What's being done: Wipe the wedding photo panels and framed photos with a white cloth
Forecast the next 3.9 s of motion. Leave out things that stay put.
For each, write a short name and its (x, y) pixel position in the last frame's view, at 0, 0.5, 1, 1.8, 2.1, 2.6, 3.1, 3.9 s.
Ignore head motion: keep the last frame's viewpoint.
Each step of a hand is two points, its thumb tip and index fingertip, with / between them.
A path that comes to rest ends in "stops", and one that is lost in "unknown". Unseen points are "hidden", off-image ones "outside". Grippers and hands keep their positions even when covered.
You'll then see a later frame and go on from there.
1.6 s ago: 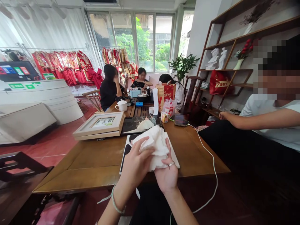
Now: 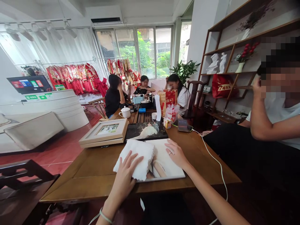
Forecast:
white cloth: (136, 159) (132, 151) (126, 146) (128, 157) (129, 148) (129, 172) (133, 143) (135, 162)
left hand: (130, 178)/(143, 159) (137, 164)/(139, 150) (115, 147)/(120, 145) (132, 167)/(138, 154) (132, 158)/(136, 146) (126, 191)/(139, 176) (138, 152)/(140, 141) (146, 171)/(143, 157)

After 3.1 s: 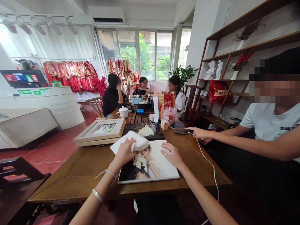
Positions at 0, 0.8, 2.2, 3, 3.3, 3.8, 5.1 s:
white cloth: (130, 143) (131, 163) (149, 152) (137, 172) (133, 156) (131, 157) (127, 177)
left hand: (134, 153)/(137, 142) (141, 172)/(139, 158) (159, 154)/(156, 141) (149, 173)/(149, 155) (142, 154)/(140, 143) (140, 155)/(140, 143) (136, 177)/(136, 157)

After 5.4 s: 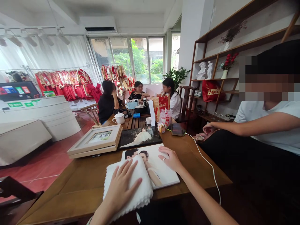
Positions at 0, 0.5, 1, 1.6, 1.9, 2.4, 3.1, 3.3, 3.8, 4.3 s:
white cloth: (127, 184) (139, 159) (143, 182) (145, 158) (132, 187) (130, 158) (143, 173) (145, 159) (139, 171) (138, 156)
left hand: (139, 180)/(138, 162) (150, 157)/(149, 145) (154, 178)/(154, 160) (155, 156)/(157, 146) (143, 180)/(147, 163) (138, 153)/(139, 144) (153, 169)/(155, 156) (153, 155)/(153, 145) (150, 169)/(154, 155) (146, 152)/(147, 143)

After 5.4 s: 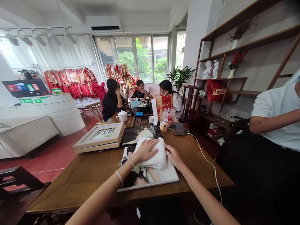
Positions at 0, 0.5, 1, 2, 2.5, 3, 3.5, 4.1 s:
white cloth: (150, 153) (152, 176) (130, 155) (133, 155) (132, 176) (134, 154) (133, 183) (134, 153)
left hand: (158, 151)/(160, 141) (164, 172)/(164, 156) (137, 151)/(138, 142) (139, 151)/(140, 142) (140, 174)/(142, 159) (140, 152)/(141, 143) (142, 181)/(145, 163) (141, 151)/(141, 142)
right hand: (165, 151)/(159, 146) (165, 149)/(161, 145) (161, 153)/(158, 149) (158, 157)/(157, 150) stops

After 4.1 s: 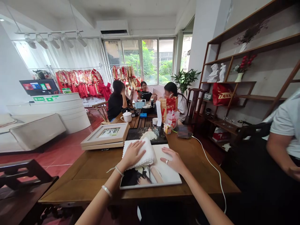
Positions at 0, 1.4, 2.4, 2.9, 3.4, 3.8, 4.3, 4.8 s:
white cloth: (138, 153) (149, 178) (152, 162) (135, 165) (134, 166) (139, 171) (155, 164) (136, 159)
left hand: (145, 151)/(145, 143) (159, 180)/(159, 160) (158, 164)/(163, 151) (139, 162)/(145, 151) (139, 164)/(143, 152) (145, 168)/(149, 155) (162, 164)/(163, 152) (141, 155)/(145, 147)
right hand: (161, 159)/(161, 151) (164, 159)/(160, 151) (168, 155)/(160, 149) (165, 155)/(160, 153) (165, 155)/(160, 152) (164, 154)/(162, 150) (168, 154)/(163, 150) (165, 155)/(162, 152)

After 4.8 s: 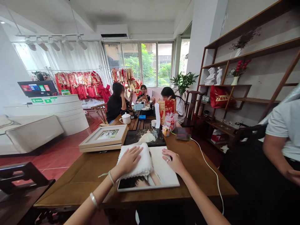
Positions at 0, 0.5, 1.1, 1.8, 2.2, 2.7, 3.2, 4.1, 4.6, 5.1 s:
white cloth: (135, 161) (132, 167) (136, 161) (136, 159) (140, 181) (146, 155) (151, 176) (152, 163) (144, 169) (138, 159)
left hand: (140, 157)/(144, 149) (137, 164)/(142, 154) (141, 157)/(145, 149) (142, 156)/(144, 147) (147, 178)/(152, 162) (152, 152)/(153, 144) (158, 175)/(162, 160) (159, 161)/(163, 151) (152, 165)/(155, 154) (144, 155)/(147, 147)
right hand: (164, 156)/(161, 154) (164, 156)/(161, 153) (164, 156)/(161, 154) (163, 158)/(160, 154) (162, 158)/(160, 154) (163, 158)/(160, 154) (165, 159)/(160, 154) (168, 157)/(165, 148) (162, 158)/(161, 153) (162, 157)/(161, 152)

